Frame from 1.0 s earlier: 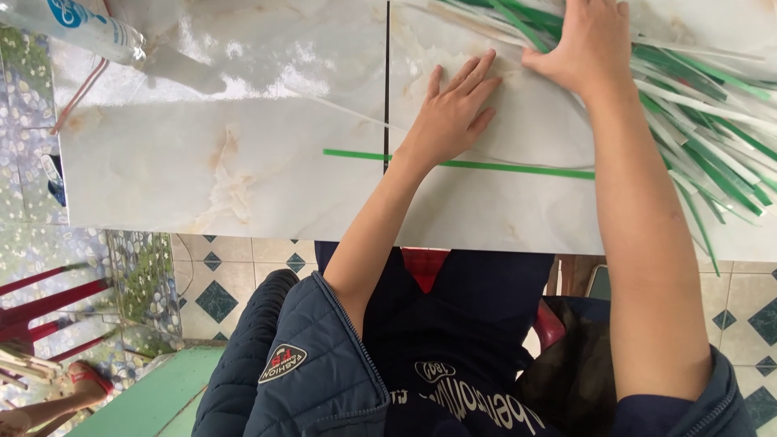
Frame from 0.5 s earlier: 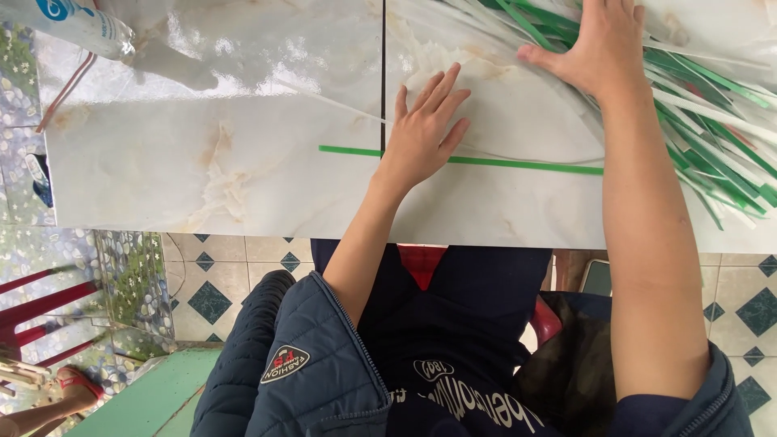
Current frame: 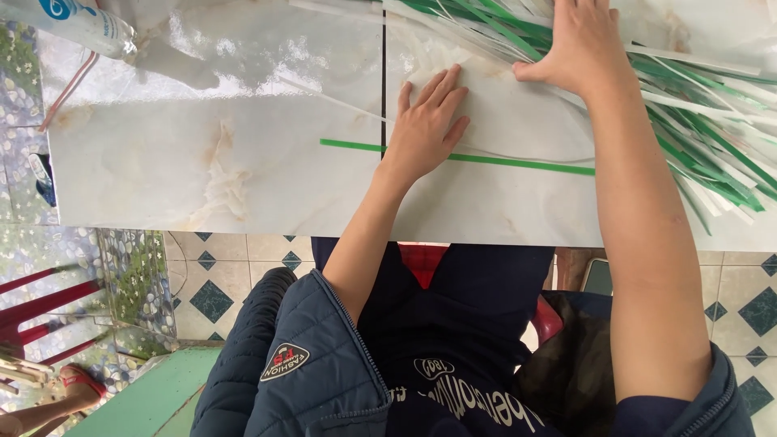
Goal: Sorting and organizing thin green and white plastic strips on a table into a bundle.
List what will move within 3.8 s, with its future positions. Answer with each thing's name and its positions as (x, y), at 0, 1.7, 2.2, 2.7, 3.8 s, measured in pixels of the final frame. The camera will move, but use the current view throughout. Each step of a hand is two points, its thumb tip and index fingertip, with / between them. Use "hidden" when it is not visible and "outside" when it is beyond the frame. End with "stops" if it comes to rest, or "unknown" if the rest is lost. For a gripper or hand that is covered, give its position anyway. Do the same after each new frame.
bundle of green and white plastic strips: (613, 61) (567, 40) (565, 41) (557, 36) (538, 30)
single green plastic strip: (492, 160) (482, 159) (496, 150) (513, 141) (512, 142)
single translucent white plastic strip: (452, 143) (448, 144) (458, 143) (477, 138) (474, 140)
left hand: (463, 117)/(460, 98) (425, 154)/(430, 127) (428, 142)/(452, 139) (464, 141)/(496, 132) (465, 143)/(496, 134)
right hand: (514, 71)/outside (490, 43)/(511, 11) (492, 43)/(514, 14) (493, 43)/(507, 14) (491, 45)/(505, 17)

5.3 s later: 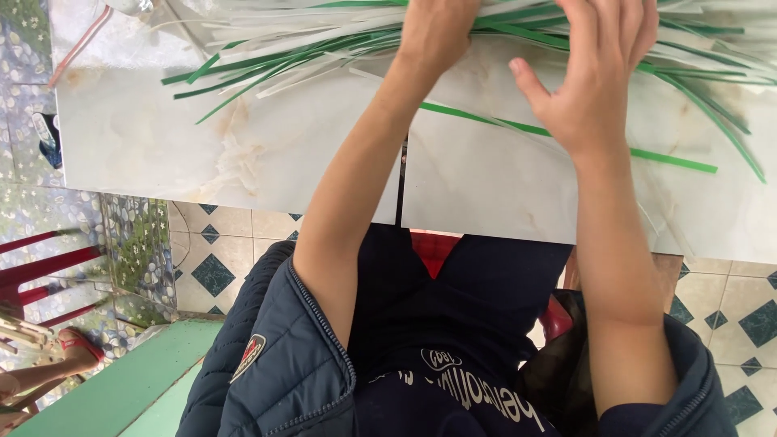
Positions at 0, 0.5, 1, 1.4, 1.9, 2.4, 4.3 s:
bundle of green and white plastic strips: hidden hidden hidden (297, 47) (243, 63) (201, 75) (200, 90)
single translucent white plastic strip: (516, 127) (516, 127) (524, 141) stops
right hand: (510, 55)/outside (502, 151)/(535, 106) (503, 148)/(527, 112) (505, 148)/(526, 114) (508, 148)/(528, 113) (507, 148)/(528, 115) (525, 136)/(531, 118)

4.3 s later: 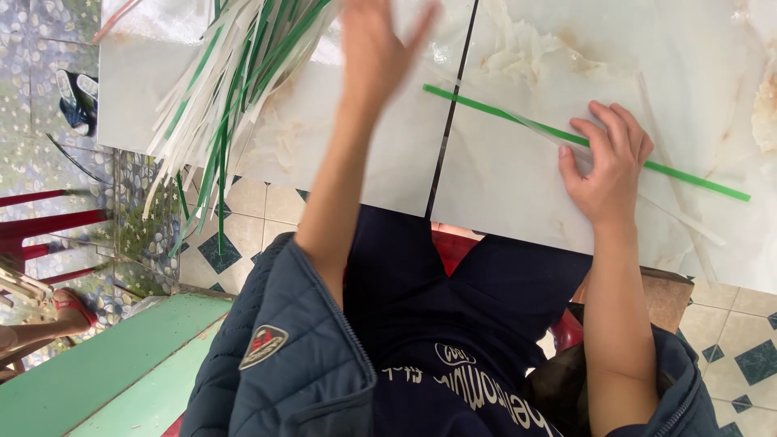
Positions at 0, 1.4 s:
single green plastic strip: (585, 142) (622, 93)
single translucent white plastic strip: (565, 146) (579, 68)
left hand: (453, 29)/outside (500, 123)/(508, 92)
right hand: (564, 145)/(572, 128) (583, 58)/(607, 27)

